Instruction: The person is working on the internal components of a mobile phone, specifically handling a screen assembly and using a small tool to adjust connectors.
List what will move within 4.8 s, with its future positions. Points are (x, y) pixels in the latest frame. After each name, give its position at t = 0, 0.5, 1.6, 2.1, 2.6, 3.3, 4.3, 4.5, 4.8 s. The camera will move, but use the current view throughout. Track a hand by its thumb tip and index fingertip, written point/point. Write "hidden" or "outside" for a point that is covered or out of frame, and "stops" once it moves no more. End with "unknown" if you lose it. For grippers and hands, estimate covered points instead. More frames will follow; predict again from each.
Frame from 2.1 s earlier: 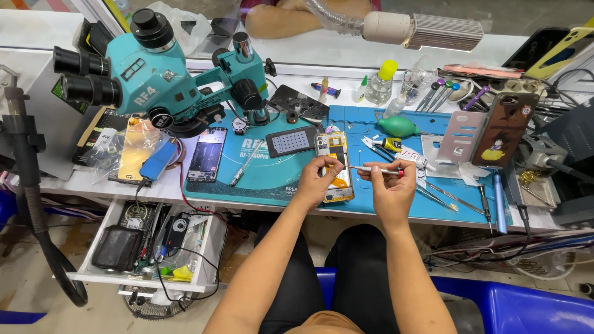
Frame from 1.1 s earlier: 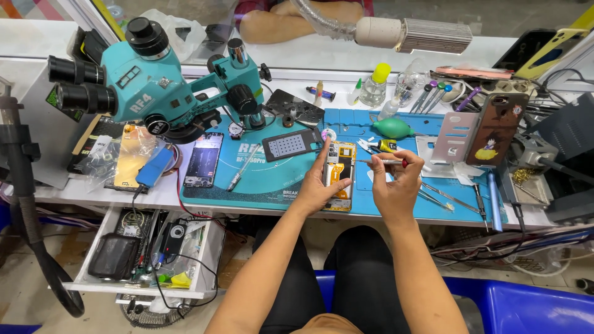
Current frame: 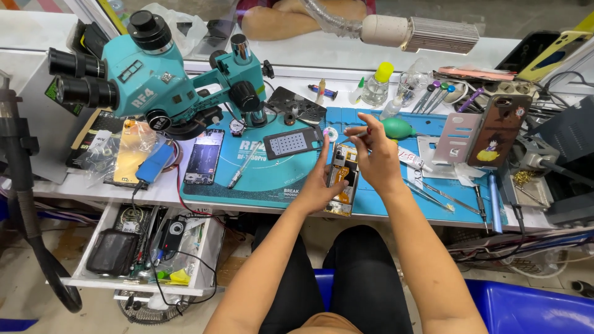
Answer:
opened phone with orange flex cable: (343, 180) (343, 181) (335, 172) (320, 162) (330, 168) stops
silver precision screwdriver with red cap: (356, 136) (347, 136) (381, 122) (375, 141) (383, 156) (373, 170) (374, 172) (385, 185) (379, 202)
left hand: (346, 183)/(325, 133) (346, 184)/(323, 133) (340, 176)/(302, 137) (320, 160)/(289, 135) (341, 165)/(342, 155) (333, 162)/(339, 162) (338, 167)/(342, 165) (329, 163)/(341, 157) (327, 162)/(338, 154)
right hand: (355, 135)/(360, 118) (351, 132)/(350, 106) (378, 121)/(387, 112) (374, 139)/(378, 140) (387, 152)/(393, 153) (376, 165)/(383, 169) (375, 167)/(383, 169) (384, 183)/(396, 179) (377, 197)/(384, 191)

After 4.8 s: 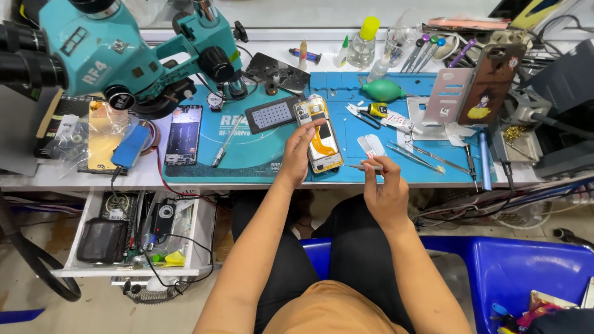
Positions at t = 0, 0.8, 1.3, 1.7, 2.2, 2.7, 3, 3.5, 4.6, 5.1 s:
opened phone with orange flex cable: (318, 135) (318, 132) (316, 131) (317, 132) (317, 132) (317, 131) (322, 136) (330, 143) stops
silver precision screwdriver with red cap: (369, 168) (364, 154) (360, 152) (362, 150) (382, 151) (383, 152) (387, 147) (377, 143) stops
left hand: (313, 130)/(325, 121) (319, 141)/(324, 115) (314, 138)/(323, 117) (317, 141)/(327, 121) (320, 141)/(326, 118) (321, 142)/(325, 119) (325, 141)/(332, 126) (338, 146)/(341, 143) stops
right hand: (367, 164)/(374, 156) (364, 151)/(372, 135) (360, 145)/(366, 134) (363, 149)/(372, 130) (375, 150)/(393, 136) (382, 150)/(397, 138) (386, 146)/(406, 134) (374, 141)/(396, 130) stops

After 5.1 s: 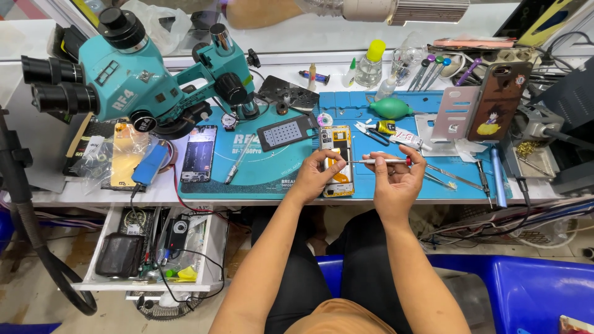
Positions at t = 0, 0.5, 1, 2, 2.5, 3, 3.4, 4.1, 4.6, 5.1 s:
silver precision screwdriver with red cap: (382, 161) (382, 161) (381, 164) (381, 164) (379, 163) (379, 163) (381, 162) (369, 178) (354, 187) (339, 181)
left hand: (347, 164)/(344, 162) (346, 165)/(345, 162) (346, 165)/(345, 161) (338, 158)/(343, 157) (339, 160)/(345, 157) (340, 160)/(345, 158) (341, 160)/(345, 157) (331, 154)/(342, 144) stops
right hand: (379, 158)/(401, 147) (380, 158)/(401, 147) (378, 158)/(398, 158) (377, 158)/(397, 159) (375, 158)/(395, 159) (376, 157)/(395, 159) (376, 158)/(395, 158) (360, 175)/(377, 174) (339, 185)/(348, 184) (334, 187)/(327, 173)

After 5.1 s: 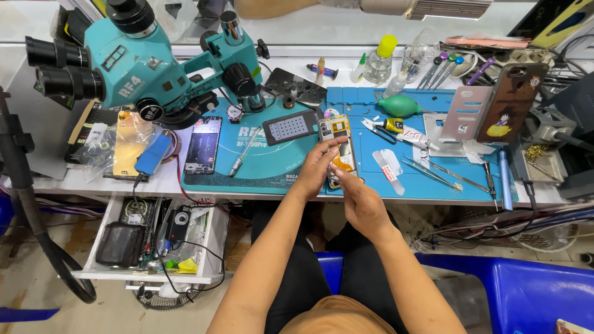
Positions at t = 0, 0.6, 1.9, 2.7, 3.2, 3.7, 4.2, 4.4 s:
opened phone with orange flex cable: (338, 152) (320, 142) (311, 143) (312, 143) (320, 144) (324, 146) (328, 151) (328, 149)
silver precision screwdriver with red cap: (345, 178) (342, 171) (334, 163) (334, 168) (389, 113) (383, 112) (373, 143) (370, 146)
left hand: (337, 150)/(348, 138) (315, 139)/(316, 123) (311, 139)/(307, 122) (309, 141)/(304, 123) (319, 145)/(314, 125) (325, 146)/(322, 126) (329, 143)/(334, 134) (326, 143)/(336, 139)
right hand: (340, 184)/(334, 169) (340, 170)/(341, 153) (336, 166)/(338, 144) (328, 166)/(330, 153) (384, 109)/(391, 112) (385, 107)/(390, 109) (374, 135)/(386, 139) (371, 138)/(382, 142)

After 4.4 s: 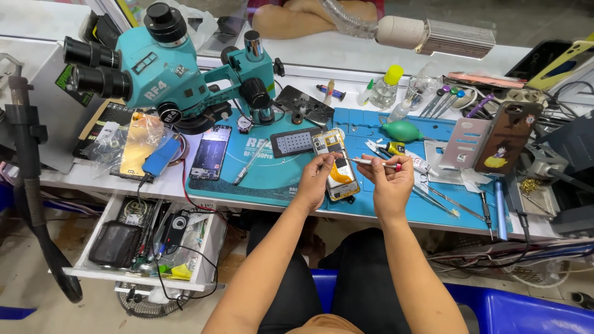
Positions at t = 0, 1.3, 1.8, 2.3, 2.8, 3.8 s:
silver precision screwdriver with red cap: (376, 164) (378, 191) (364, 206) (355, 210) (355, 204) (371, 201)
left hand: (334, 158)/(344, 155) (344, 161)/(354, 158) (336, 158)/(353, 156) (339, 177)/(353, 165) (338, 175)/(349, 178) (339, 170)/(330, 143)
right hand: (377, 157)/(388, 162) (368, 188)/(383, 177) (348, 201)/(361, 195) (345, 209)/(342, 201) (345, 207)/(343, 197) (367, 201)/(389, 183)

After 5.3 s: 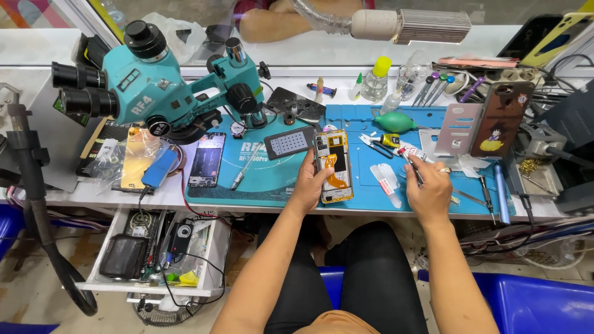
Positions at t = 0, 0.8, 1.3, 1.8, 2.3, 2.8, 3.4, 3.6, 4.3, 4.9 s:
opened phone with orange flex cable: (334, 167) (325, 161) (334, 166) (334, 166) (334, 166) (337, 168) (344, 174) stops
silver precision screwdriver with red cap: (413, 168) (374, 142) (376, 160) (377, 162) (371, 162) (372, 163) (364, 165) (362, 164) (353, 153) (353, 156)
left hand: (335, 169)/(326, 142) (325, 160)/(311, 136) (342, 163)/(344, 155) (334, 158)/(339, 159) (336, 158)/(340, 162) (342, 163)/(343, 165) (350, 181)/(336, 141) (349, 181)/(335, 141) (339, 168)/(319, 130) (337, 170)/(318, 132)
right hand: (408, 166)/(408, 158) (371, 141)/(378, 135) (379, 153)/(389, 148) (375, 156)/(388, 150) (369, 158)/(381, 152) (368, 158)/(380, 150) (357, 163)/(367, 155) (356, 164)/(364, 156) (352, 150)/(352, 139) (353, 153)/(358, 134)

